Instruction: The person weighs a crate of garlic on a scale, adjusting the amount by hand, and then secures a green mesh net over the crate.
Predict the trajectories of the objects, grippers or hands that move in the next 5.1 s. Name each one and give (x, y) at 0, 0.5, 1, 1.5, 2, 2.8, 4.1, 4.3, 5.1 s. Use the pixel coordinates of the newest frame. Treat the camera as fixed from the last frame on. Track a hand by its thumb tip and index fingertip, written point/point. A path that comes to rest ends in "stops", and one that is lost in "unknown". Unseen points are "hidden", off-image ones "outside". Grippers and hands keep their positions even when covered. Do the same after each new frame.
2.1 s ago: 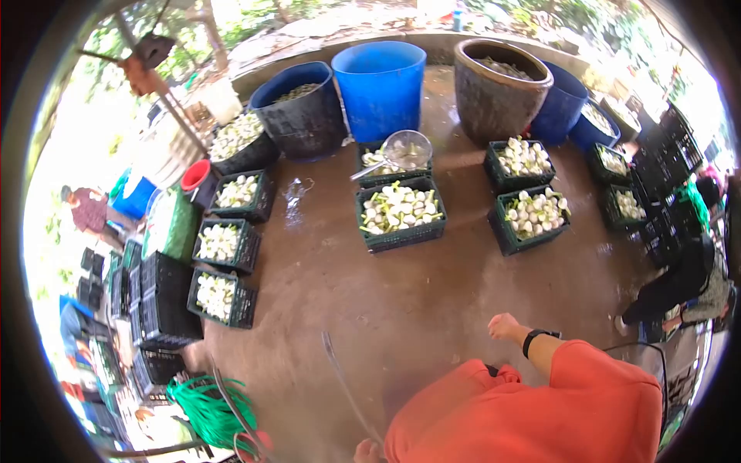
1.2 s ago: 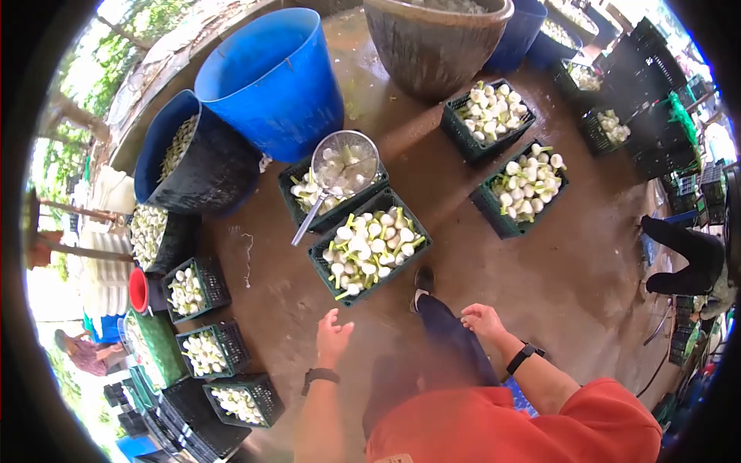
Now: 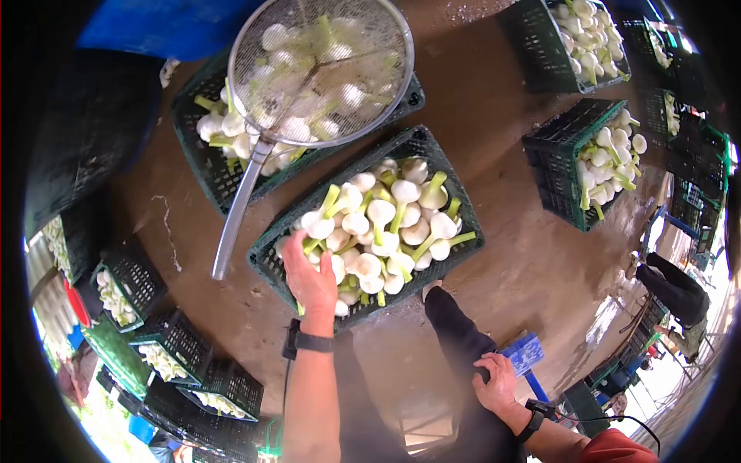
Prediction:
dark green crate of garlic: (366, 226) (366, 226) (366, 226) (366, 226) (366, 226) (366, 226) (470, 383) (493, 402) (540, 394)
large white garlic bulb: hidden (382, 206) (398, 166) stops
left hand: (331, 260)/(312, 233) (386, 221)/(375, 190) (365, 265)/(355, 244) (350, 311)/(354, 303) (373, 275)/(362, 255) (309, 299)/(309, 288) (354, 421)/(331, 389) (469, 443)/(462, 423) (581, 378)/(576, 376)
right hand: (478, 377)/(480, 365) (484, 375)/(486, 363) (486, 375)/(488, 364) (484, 377)/(485, 367) (482, 378)/(483, 368) (487, 364)/(487, 356) (545, 411)/(531, 399) (527, 425)/(512, 417) (516, 429)/(513, 428)

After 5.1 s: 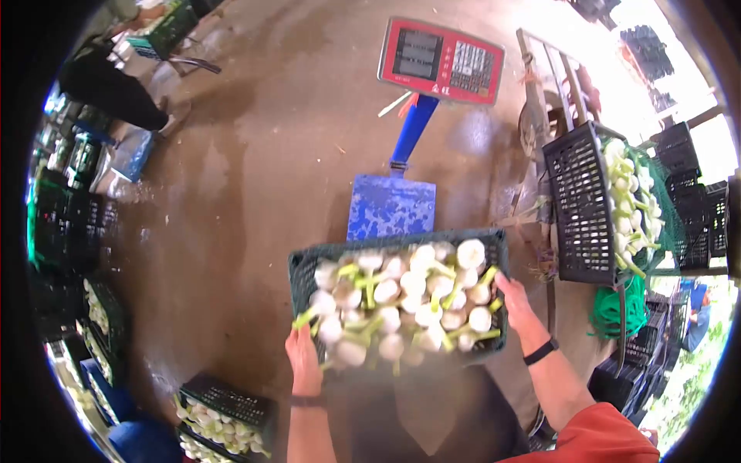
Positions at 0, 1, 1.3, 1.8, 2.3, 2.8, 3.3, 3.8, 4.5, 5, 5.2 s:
dark green crate of garlic: (399, 299) (395, 243) stops
garlic bulb with green stem: hidden hidden hidden hidden hidden hidden (365, 225) (452, 324) (483, 334) stops
left hand: (304, 323)/(312, 322) (371, 255)/(362, 240) (422, 257)/(413, 248) (415, 282)/(410, 272) (419, 228)/(406, 208) (413, 225)/(403, 207) (370, 228)/(359, 222) (450, 337)/(437, 324) (434, 285)/(430, 276) (436, 284)/(432, 275) (388, 273)/(375, 261)
right hand: (498, 273)/(495, 287) (486, 337)/(492, 325) (479, 333)/(486, 324) (478, 333)/(485, 327) (480, 330)/(486, 325) (481, 328)/(487, 322) (482, 328)/(487, 321) (458, 314)/(452, 312) (477, 326)/(466, 322) stops

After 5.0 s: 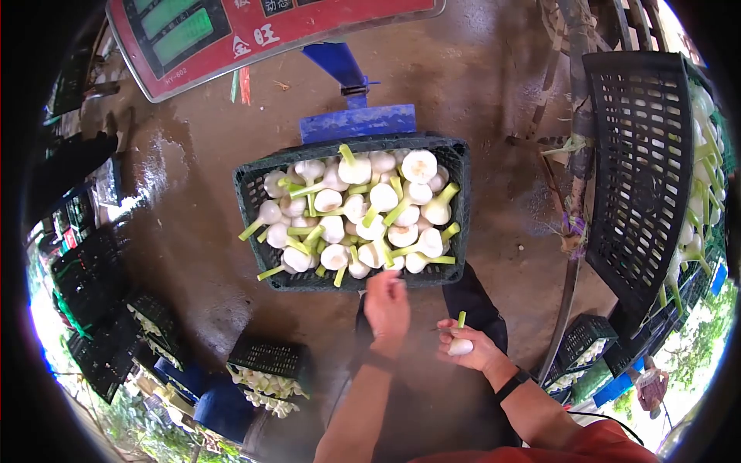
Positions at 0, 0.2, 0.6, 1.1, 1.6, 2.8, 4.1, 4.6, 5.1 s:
garlic bulb with green stem: (460, 346) (459, 347) (451, 350) (447, 356) (448, 358) (449, 356) (447, 353) stops
garlic bulb with green stem: (335, 257) (335, 257) (354, 282) (423, 347) (426, 349) (429, 345) (428, 343) stops
left hand: (399, 285)/(393, 274) (340, 272)/(322, 262) (362, 292)/(347, 284) (416, 343)/(412, 329) (403, 321)/(401, 313) (325, 230)/(307, 225) (291, 258)/(280, 254) (298, 257)/(279, 248) (374, 254)/(358, 234)
right hand: (456, 331)/(442, 326) (454, 333)/(441, 326) (447, 338)/(432, 324) (436, 343)/(423, 334) (436, 344)/(429, 336) (437, 346)/(426, 337) (438, 341)/(428, 331) (441, 338)/(425, 325) (437, 339)/(423, 326)

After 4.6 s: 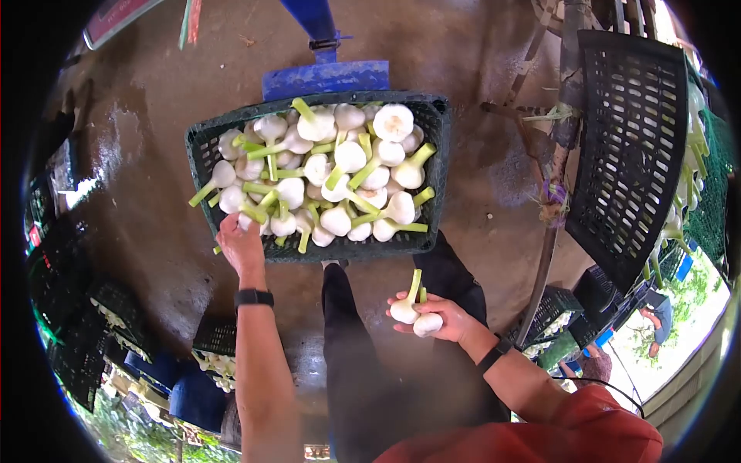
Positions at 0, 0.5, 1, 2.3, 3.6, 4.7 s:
garlic bulb with green stem: (427, 324) (424, 325) (424, 324) (468, 312) (408, 437) (451, 446)
garlic bulb with green stem: (404, 310) (400, 312) (401, 312) (445, 306) (402, 433) (453, 443)
left hand: (255, 226)/(234, 217) (342, 218)/(323, 195) (318, 208)/(300, 197) (434, 306)/(430, 289) (538, 363)/(537, 359) (521, 386)/(520, 383)
right hand: (419, 311)/(400, 297) (414, 312)/(397, 298) (416, 311)/(398, 298) (450, 301)/(438, 289) (400, 438)/(394, 429) (451, 447)/(448, 442)

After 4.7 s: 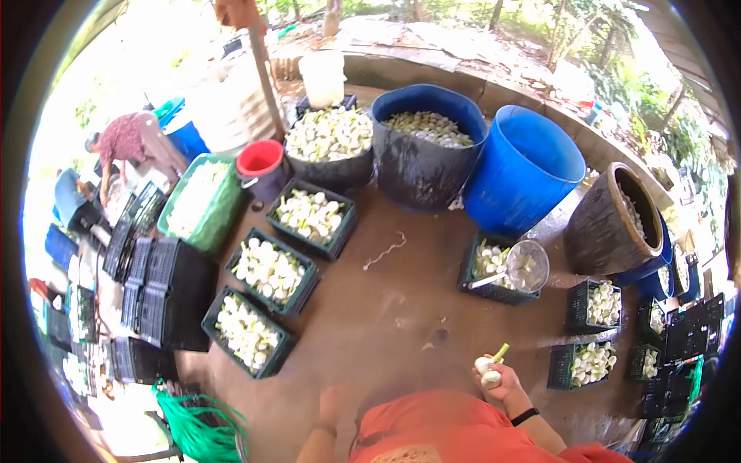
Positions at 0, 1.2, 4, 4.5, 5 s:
garlic bulb with green stem: (491, 379) (316, 163) hidden hidden hidden
garlic bulb with green stem: (483, 365) (308, 158) hidden hidden hidden
left hand: (343, 395)/(342, 390) (336, 320)/(335, 321) unknown
right hand: (491, 366)/(487, 355) (311, 151)/(307, 158) unknown

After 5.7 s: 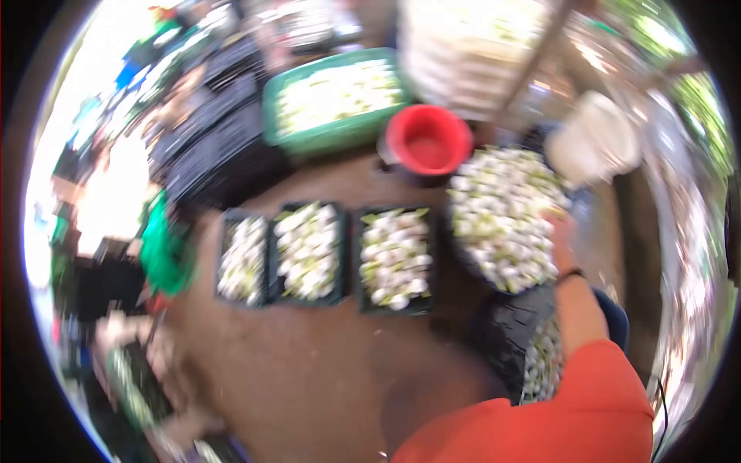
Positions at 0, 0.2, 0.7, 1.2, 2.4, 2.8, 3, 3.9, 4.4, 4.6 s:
garlic bulb with green stem: hidden (508, 243) outside outside hidden hidden hidden hidden hidden hidden
left hand: (387, 454)/(387, 452) outside/(391, 461) outside outside outside outside outside outside outside outside
right hand: (544, 217)/(545, 211) (521, 238)/(520, 235) outside/(260, 460) outside outside outside (192, 450)/(191, 450) (179, 451)/(181, 450) (190, 456)/(191, 455) (195, 462)/(196, 461)

